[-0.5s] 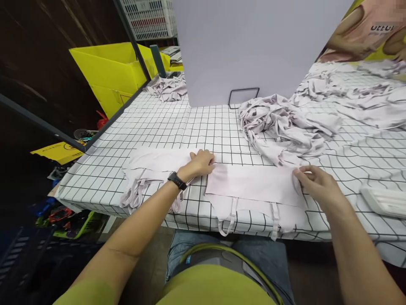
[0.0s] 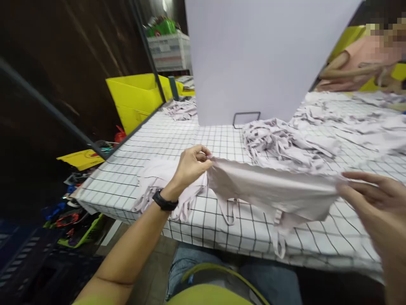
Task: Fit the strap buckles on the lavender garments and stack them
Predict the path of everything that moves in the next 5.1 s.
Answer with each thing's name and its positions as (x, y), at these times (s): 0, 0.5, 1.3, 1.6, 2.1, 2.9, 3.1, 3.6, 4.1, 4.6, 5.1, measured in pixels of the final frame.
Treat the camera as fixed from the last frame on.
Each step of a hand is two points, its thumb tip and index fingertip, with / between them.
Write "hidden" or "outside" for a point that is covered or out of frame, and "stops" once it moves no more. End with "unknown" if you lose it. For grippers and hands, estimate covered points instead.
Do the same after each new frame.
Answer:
lavender strapped garment: (273, 193) (160, 219) (175, 180) (171, 178) stops
lavender strapped garment: hidden hidden hidden (278, 161) (257, 174) (265, 171) (297, 214) (274, 200) (289, 185) (271, 206) (269, 200)
left hand: (211, 166)/(213, 161) (95, 186)/(103, 181) (151, 160)/(154, 157) (187, 170)/(190, 170) (255, 202)/(256, 191) (259, 158)/(263, 157) (278, 186)/(281, 194) (277, 185)/(267, 165) (283, 161)/(274, 152) (277, 179)/(271, 173) (269, 176)/(260, 186)
right hand: (336, 184)/(347, 178) (219, 193)/(223, 185) (206, 171)/(208, 169) (271, 168)/(275, 171) (263, 194)/(259, 199) (299, 176)/(263, 177) (342, 196)/(269, 202) (301, 176)/(293, 179) (317, 154)/(311, 174) (283, 153)/(296, 182) (279, 179)/(296, 192)

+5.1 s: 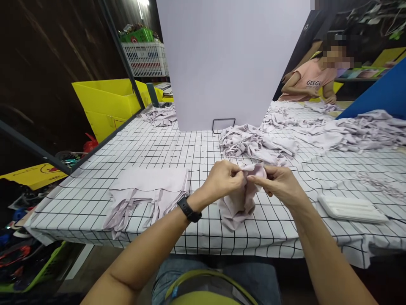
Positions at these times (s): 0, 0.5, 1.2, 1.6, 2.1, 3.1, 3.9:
lavender strapped garment: (241, 197) (225, 199) (235, 189) (239, 201) (234, 211) (230, 216) (284, 209)
left hand: (239, 175)/(232, 185) (200, 174)/(202, 179) (208, 201)/(201, 198) (203, 200)/(205, 204) (222, 206)/(218, 207) (264, 201)/(242, 201) (229, 189)/(220, 191)
right hand: (248, 177)/(262, 187) (257, 183)/(259, 186) (267, 176)/(264, 176) (271, 177)/(269, 175) (236, 196)/(238, 198) (259, 193)/(264, 206) (334, 173)/(325, 183)

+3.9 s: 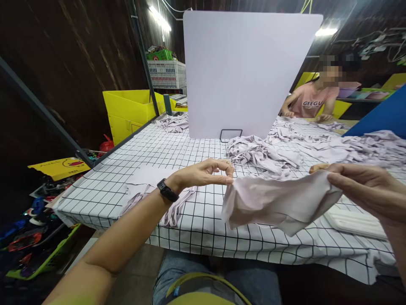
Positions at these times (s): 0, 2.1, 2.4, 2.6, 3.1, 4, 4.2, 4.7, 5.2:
lavender strapped garment: (282, 202) (325, 304) (284, 253) (245, 214) (246, 207) stops
small orange-handled tool: (320, 168) hidden hidden hidden hidden hidden hidden hidden outside
left hand: (237, 183)/(229, 186) (214, 230)/(211, 236) (213, 201)/(208, 198) (208, 186)/(210, 182) (256, 210)/(266, 209) (276, 230)/(285, 226) (284, 242)/(288, 230) (284, 242)/(287, 229) (281, 236)/(287, 228)

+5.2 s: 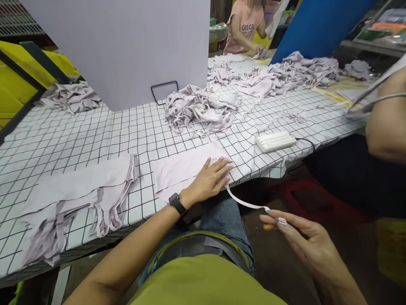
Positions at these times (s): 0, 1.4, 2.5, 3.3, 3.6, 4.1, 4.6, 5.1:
lavender strapped garment: (189, 172) (190, 164) (188, 166) (194, 172) stops
small orange-handled tool: (268, 226) (219, 171) (221, 173) hidden hidden hidden (260, 248) (248, 247)
left hand: (228, 179)/(232, 169) (214, 163)/(213, 170) (212, 168)/(212, 174) (183, 194)/(183, 187) (183, 193)/(183, 184) (181, 191)/(182, 184) (182, 192)/(182, 184) (166, 219)/(169, 222)
right hand: (276, 221)/(266, 212) (213, 159)/(218, 167) (206, 163)/(219, 173) (179, 221)/(185, 230) (210, 246)/(217, 257) (237, 261)/(240, 264) (258, 263)/(254, 261) (188, 216)/(189, 207)

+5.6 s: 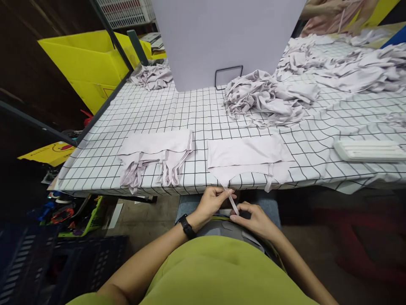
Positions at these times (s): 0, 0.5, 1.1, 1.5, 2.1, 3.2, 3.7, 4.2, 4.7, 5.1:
lavender strapped garment: (247, 158) (248, 158) (249, 155) (248, 152) (249, 148) (248, 147) (246, 151) (251, 155) (257, 137) (253, 69)
small orange-handled tool: (292, 242) (277, 236) (248, 204) (249, 192) (249, 176) hidden hidden hidden hidden hidden
left hand: (236, 189)/(236, 196) (236, 191)/(234, 201) (248, 194)/(252, 191) (240, 188)/(243, 193) (236, 162)/(238, 165) (239, 165)/(236, 172) (223, 162)/(228, 163) (208, 146)/(210, 139) (208, 127)/(208, 126) (180, 69)/(177, 52)
right hand: (230, 215)/(233, 219) (282, 220)/(266, 217) (249, 193)/(241, 198) (243, 192)/(241, 204) (242, 161)/(243, 173) (237, 159)/(245, 170) (261, 152)/(267, 165) (278, 134)/(282, 135) (296, 120)/(301, 117) (311, 30)/(328, 33)

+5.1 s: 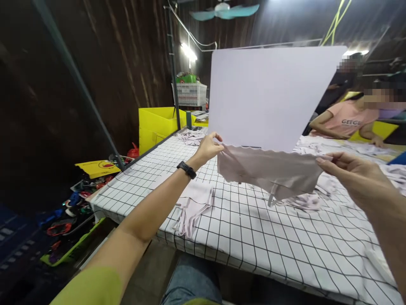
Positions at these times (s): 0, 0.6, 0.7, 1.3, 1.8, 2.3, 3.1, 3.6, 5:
lavender strapped garment: (270, 171) (166, 190) (159, 199) (183, 193) stops
lavender strapped garment: hidden hidden hidden hidden (267, 164) (265, 176) (257, 207) (256, 215) (261, 205)
left hand: (221, 150)/(222, 143) (128, 168)/(132, 162) (126, 177)/(130, 172) (161, 178)/(165, 174) (189, 176)/(191, 174) (241, 195)/(241, 195) (255, 201)/(253, 205) (248, 212)/(236, 215) (222, 199)/(232, 202)
right hand: (306, 158)/(319, 160) (227, 189)/(231, 188) (210, 194)/(214, 198) (206, 184)/(210, 187) (262, 166)/(265, 164) (267, 196)/(262, 200) (262, 190)/(264, 192) (278, 215)/(279, 217) (300, 206)/(296, 198)

